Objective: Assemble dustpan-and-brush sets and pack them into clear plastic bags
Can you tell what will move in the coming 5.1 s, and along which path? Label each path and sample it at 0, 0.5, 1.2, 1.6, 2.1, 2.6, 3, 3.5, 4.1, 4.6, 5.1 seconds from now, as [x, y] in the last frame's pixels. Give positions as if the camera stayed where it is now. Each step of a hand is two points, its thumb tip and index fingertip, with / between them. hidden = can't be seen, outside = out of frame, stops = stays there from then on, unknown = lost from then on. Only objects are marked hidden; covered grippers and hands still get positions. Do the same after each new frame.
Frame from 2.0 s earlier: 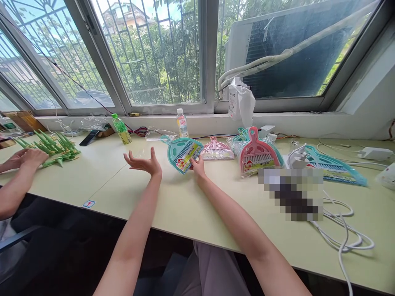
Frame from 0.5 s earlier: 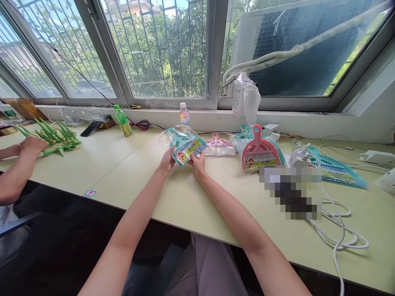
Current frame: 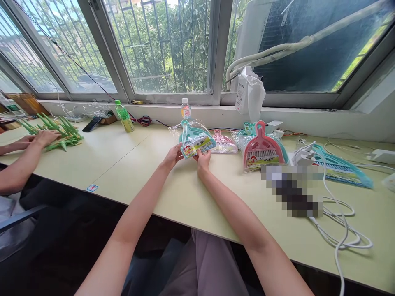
left hand: [184, 143]/[187, 145] [184, 144]/[187, 149] [189, 148]/[188, 151] [189, 147]/[188, 153] [189, 148]/[189, 152] [186, 154]/[187, 158] [187, 153]/[186, 157] [190, 148]/[174, 138] [186, 145]/[174, 135] stops
right hand: [198, 148]/[204, 147] [200, 148]/[206, 147] [205, 148]/[210, 147] [205, 148]/[210, 147] [205, 147]/[211, 148] [205, 148]/[211, 148] [204, 148]/[211, 147] [198, 150]/[204, 148] [210, 147]/[210, 145] [206, 143]/[207, 142] [199, 146]/[202, 145]

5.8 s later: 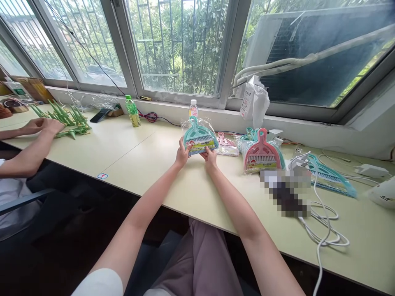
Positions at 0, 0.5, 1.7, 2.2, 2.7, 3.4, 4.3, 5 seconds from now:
left hand: [191, 145]/[184, 135] [193, 145]/[185, 135] [192, 147]/[195, 143] [198, 149]/[200, 146] [188, 138]/[184, 135] [193, 142]/[190, 137] [194, 144]/[192, 143] [193, 144]/[191, 141]

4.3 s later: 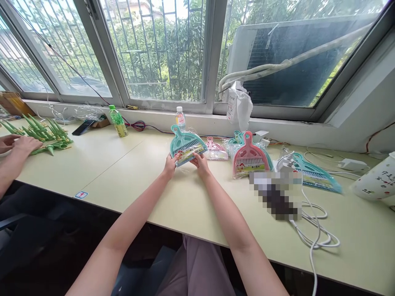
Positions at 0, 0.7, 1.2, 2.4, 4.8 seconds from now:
teal dustpan-and-brush set with label: [186, 147] [187, 146] [190, 143] [177, 152] [211, 154]
clear plastic bag: [186, 145] [187, 143] [190, 140] [177, 151] [211, 153]
left hand: [181, 153]/[179, 151] [180, 153]/[179, 149] [180, 151]/[185, 149] [170, 158]/[171, 154] [202, 156]/[201, 154]
right hand: [193, 153]/[194, 151] [191, 154]/[192, 153] [194, 150]/[196, 149] [192, 157]/[190, 157] [229, 159]/[230, 153]

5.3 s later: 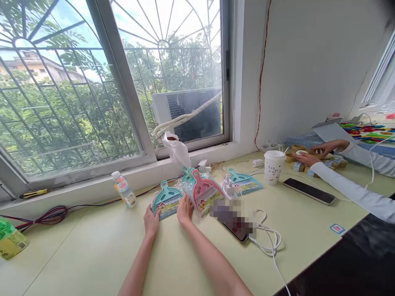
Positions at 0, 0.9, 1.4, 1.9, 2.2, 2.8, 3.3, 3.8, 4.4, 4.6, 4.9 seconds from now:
teal dustpan-and-brush set with label: [167, 201] [168, 194] stops
clear plastic bag: [167, 199] [168, 193] stops
teal dustpan: [244, 182] [244, 182] [244, 182] [244, 182] [244, 181] [244, 172] [159, 211] [154, 221] [162, 215] [159, 228] [161, 228]
small teal brush: [244, 182] [244, 182] [244, 182] [244, 182] [245, 181] [245, 173] [159, 212] [155, 221] [163, 216] [159, 227] [162, 227]
colorful label card: [248, 187] [248, 187] [248, 187] [248, 187] [249, 187] [249, 179] [157, 228] [148, 239] [161, 233] [153, 245] [155, 246]
clear plastic bag: [245, 183] [245, 183] [245, 183] [245, 183] [246, 182] [246, 175] [159, 216] [153, 226] [157, 219] [149, 231] [122, 238]
left hand: [159, 209]/[153, 203] [170, 209]/[174, 202] [167, 211]/[172, 196] [157, 217]/[166, 204] [134, 229]/[138, 220] [135, 227]/[137, 221] [129, 226]/[144, 218] [142, 223]/[139, 217] [139, 228]/[148, 226] [129, 224]/[137, 228] [88, 248]/[99, 240]
right hand: [184, 201]/[185, 192] [179, 197]/[184, 188] [199, 199]/[192, 198] [255, 185]/[257, 181] [256, 184]/[260, 180] [252, 162]/[252, 160] [179, 202]/[179, 199] [157, 241]/[152, 239] [170, 221]/[176, 216] [164, 228]/[170, 222] [169, 227]/[174, 220]

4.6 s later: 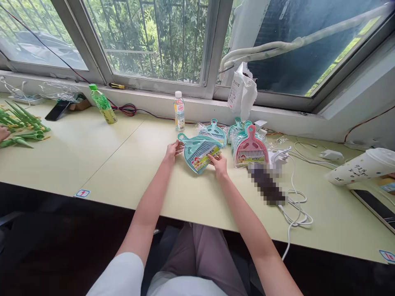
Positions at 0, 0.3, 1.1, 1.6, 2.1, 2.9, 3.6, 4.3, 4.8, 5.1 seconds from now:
teal dustpan: [200, 152] [201, 154] [194, 151] [197, 152] [204, 159] [178, 167] [201, 178] [205, 177] [211, 178] [199, 181]
small teal brush: [201, 152] [202, 153] [194, 154] [196, 157] [211, 162] [220, 173] [208, 177] [204, 177] [211, 179] [199, 183]
colorful label card: [206, 160] [209, 161] [205, 166] [231, 173] stops
clear plastic bag: [191, 150] [171, 145] [154, 142] stops
left hand: [180, 138]/[183, 143] [151, 138]/[156, 137] [185, 139]/[184, 142] [194, 143]/[193, 142] [202, 145]/[203, 142] [178, 150]/[173, 154] [191, 158]/[186, 164] [194, 159]/[199, 159] [195, 163]/[197, 164] [181, 164]/[179, 156]
right hand: [207, 154]/[210, 153] [211, 155]/[214, 153] [205, 160]/[207, 157] [206, 156]/[206, 149] [212, 152]/[213, 153] [214, 162]/[219, 163] [206, 162]/[208, 163] [201, 162]/[202, 163] [203, 163]/[203, 165] [197, 169]/[194, 169]

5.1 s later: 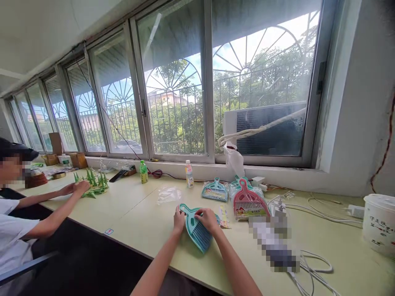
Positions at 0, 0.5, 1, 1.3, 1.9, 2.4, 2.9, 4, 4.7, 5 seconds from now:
teal dustpan: [199, 228] [200, 225] [184, 189] [199, 200] [198, 194] [207, 199] [204, 197] [201, 199] stops
small teal brush: [199, 229] [200, 227] [186, 189] [201, 201] [200, 195] [209, 198] [206, 196] [202, 198] stops
colorful label card: [223, 218] [223, 218] [218, 214] [215, 211] [222, 204] [218, 204] [209, 199] stops
left hand: [185, 208]/[185, 202] [197, 212]/[191, 207] [182, 191]/[180, 187] [197, 202]/[195, 197] [197, 203]/[196, 193] [206, 208]/[205, 196] [206, 207]/[203, 197] [203, 205]/[200, 198] stops
right hand: [197, 213]/[194, 214] [201, 208]/[197, 207] [215, 215]/[214, 211] [216, 218]/[217, 206] [220, 202]/[223, 205] [223, 200]/[220, 204] [221, 203]/[228, 202] [211, 201]/[212, 202] [208, 202]/[209, 202] [207, 203]/[208, 203]

